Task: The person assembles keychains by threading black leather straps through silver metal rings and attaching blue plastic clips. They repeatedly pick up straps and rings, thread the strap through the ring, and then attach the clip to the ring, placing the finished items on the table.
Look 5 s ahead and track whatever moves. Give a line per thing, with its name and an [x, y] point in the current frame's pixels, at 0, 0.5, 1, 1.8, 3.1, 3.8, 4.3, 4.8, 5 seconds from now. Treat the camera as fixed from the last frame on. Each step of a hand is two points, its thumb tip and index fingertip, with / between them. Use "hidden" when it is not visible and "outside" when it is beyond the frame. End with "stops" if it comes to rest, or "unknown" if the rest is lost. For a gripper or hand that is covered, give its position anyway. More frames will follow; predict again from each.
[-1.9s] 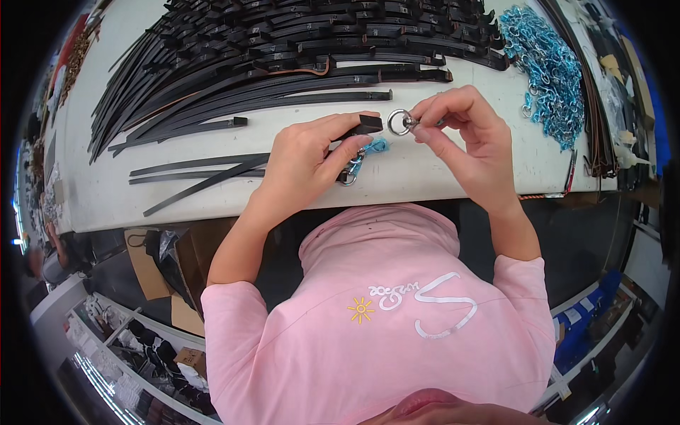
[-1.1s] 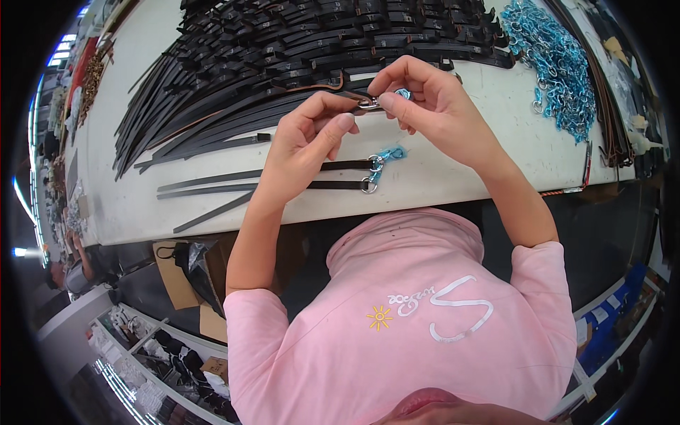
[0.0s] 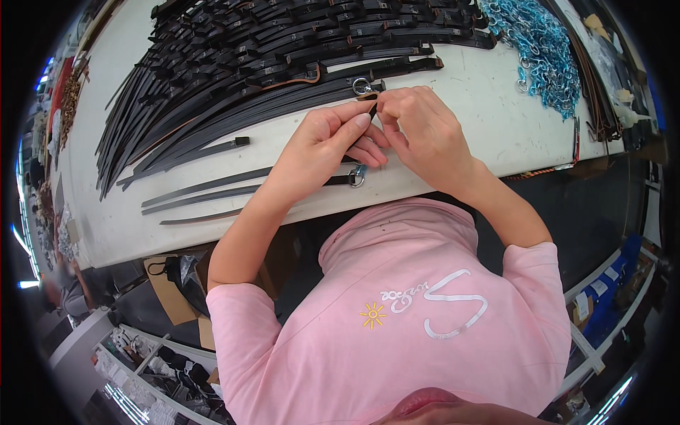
black leather strap: [289, 191] [286, 186] [252, 182] [258, 183] [255, 169] [258, 169] [267, 168] stops
silver ring with blue clip: [368, 88] [373, 93] [372, 93] [369, 138] [379, 127] [384, 136] [408, 143] [409, 130] [404, 132]
left hand: [370, 114]/[389, 109] [358, 109]/[379, 107] [325, 162]/[343, 140] [358, 137]/[363, 127] [358, 149]/[359, 118] [369, 156]/[370, 121] [388, 165]/[391, 133] [372, 153]/[374, 133] [372, 151]/[373, 131]
right hand: [385, 123]/[390, 111] [408, 127]/[412, 117] [403, 108]/[403, 93] [385, 136]/[387, 126] [390, 132]/[391, 114] [391, 133]/[391, 116] [402, 144]/[396, 150] [392, 138]/[390, 143] [392, 137]/[390, 142]

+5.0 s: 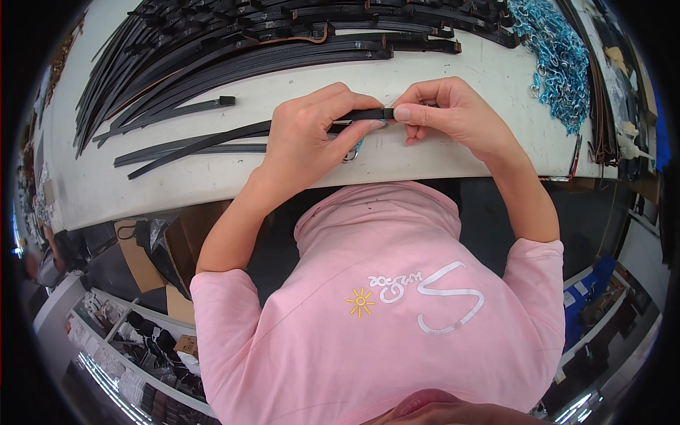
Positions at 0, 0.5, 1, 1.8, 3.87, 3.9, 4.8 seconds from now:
left hand: [371, 125]/[376, 104] [368, 120]/[373, 103] [370, 121]/[370, 103] [368, 121]/[371, 105] [373, 114]/[364, 119] [373, 114]/[364, 119] [370, 123]/[369, 106]

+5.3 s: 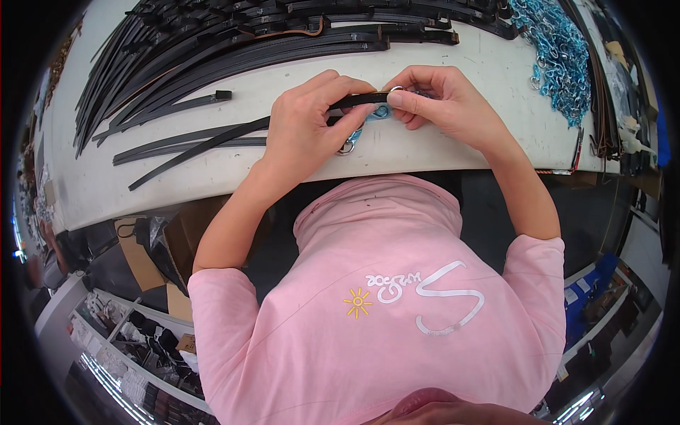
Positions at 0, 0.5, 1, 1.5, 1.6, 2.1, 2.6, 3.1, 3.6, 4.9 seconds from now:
right hand: [389, 98]/[385, 99] [391, 99]/[389, 103] [392, 102]/[391, 105] [392, 103]/[391, 106] [392, 103]/[391, 106] [391, 103]/[393, 106] [391, 105]/[392, 107] [390, 105]/[390, 105] [390, 107]/[392, 108] [392, 111]/[397, 113]

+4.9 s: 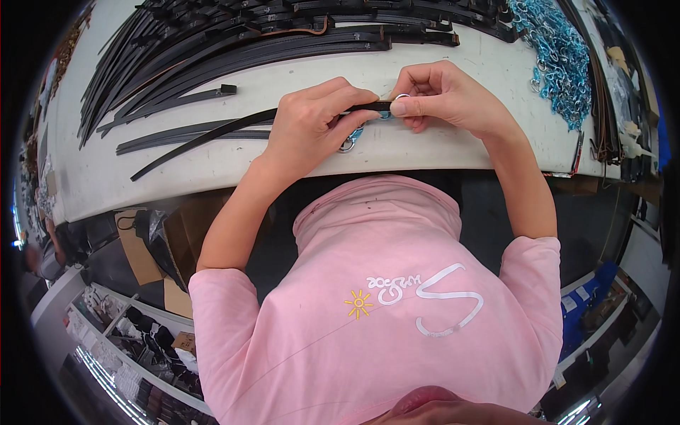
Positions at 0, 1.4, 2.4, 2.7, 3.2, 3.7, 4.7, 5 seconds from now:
black leather strap: [254, 118] [251, 114] [253, 114] [252, 114] [253, 112] [255, 114] [246, 122] [242, 125]
silver ring with blue clip: [408, 99] [406, 80] [405, 85] [404, 85] [403, 87] [406, 90] [384, 103] [375, 103]
left hand: [373, 116]/[370, 103] [365, 100]/[367, 82] [366, 102]/[370, 83] [368, 102]/[368, 85] [368, 105]/[369, 88] [365, 109]/[369, 90] [335, 115]/[342, 100] [328, 115]/[333, 99]
right hand: [393, 109]/[397, 111] [389, 89]/[387, 92] [388, 92]/[381, 94] [388, 89]/[380, 94] [389, 94]/[383, 97] [388, 99]/[386, 102] [505, 51]/[498, 41] [616, 81]/[619, 83]

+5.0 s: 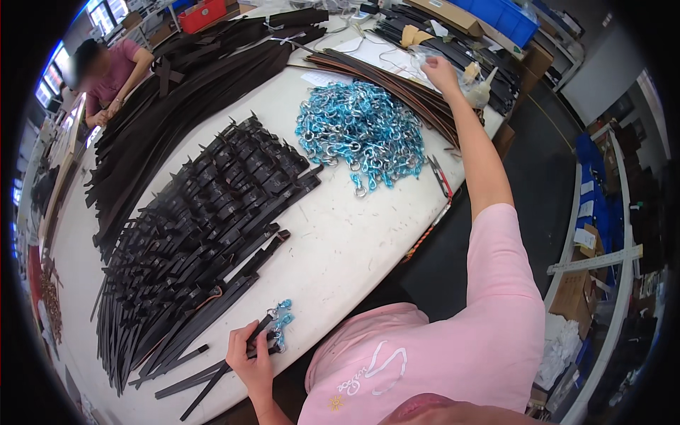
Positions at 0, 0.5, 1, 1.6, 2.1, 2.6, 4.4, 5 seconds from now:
black leather strap: [223, 370] [224, 371] [225, 372] [215, 366] [217, 369] [219, 363] [232, 349] [235, 341]
silver ring with blue clip: [279, 308] [280, 314] [276, 308] [261, 280] [258, 276] [254, 274] [306, 288] [309, 284]
left hand: [262, 335]/[256, 326] [263, 338]/[256, 329] [261, 330]/[253, 322] [247, 295]/[239, 285] [239, 291]/[241, 276] [239, 293]/[239, 280] [287, 303]/[283, 293] [291, 301]/[289, 290]
right hand: [414, 64]/[418, 60] [408, 76]/[411, 76] [405, 50]/[403, 50] [327, 262]/[324, 261] [263, 306]/[256, 303] [260, 298]/[254, 297] [304, 293]/[301, 286] [303, 291]/[295, 282]

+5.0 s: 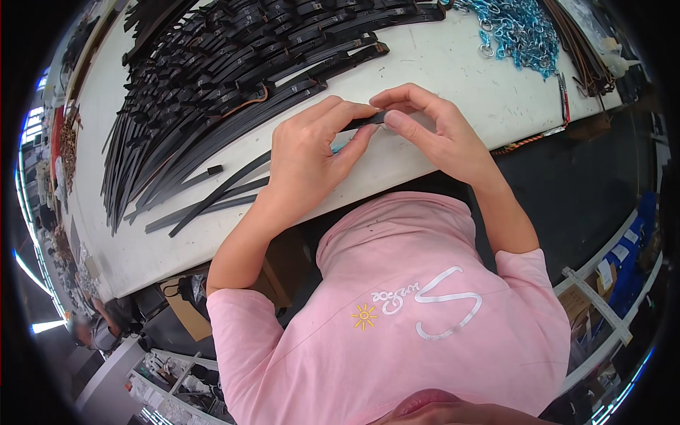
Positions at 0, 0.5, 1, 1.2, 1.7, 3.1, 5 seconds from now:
black leather strap: [265, 158] [275, 158] [275, 162] [274, 164] [273, 167] [275, 167] [260, 180]
left hand: [365, 128]/[371, 112] [373, 129]/[380, 111] [375, 132]/[377, 114] [376, 134]/[377, 117] [379, 136]/[380, 116] [379, 135]/[381, 118] [370, 133]/[374, 140]
right hand: [390, 121]/[380, 107] [397, 113]/[396, 122] [392, 114]/[394, 134] [392, 116]/[395, 134] [393, 119]/[395, 134] [392, 118]/[397, 137] [381, 126]/[391, 138]

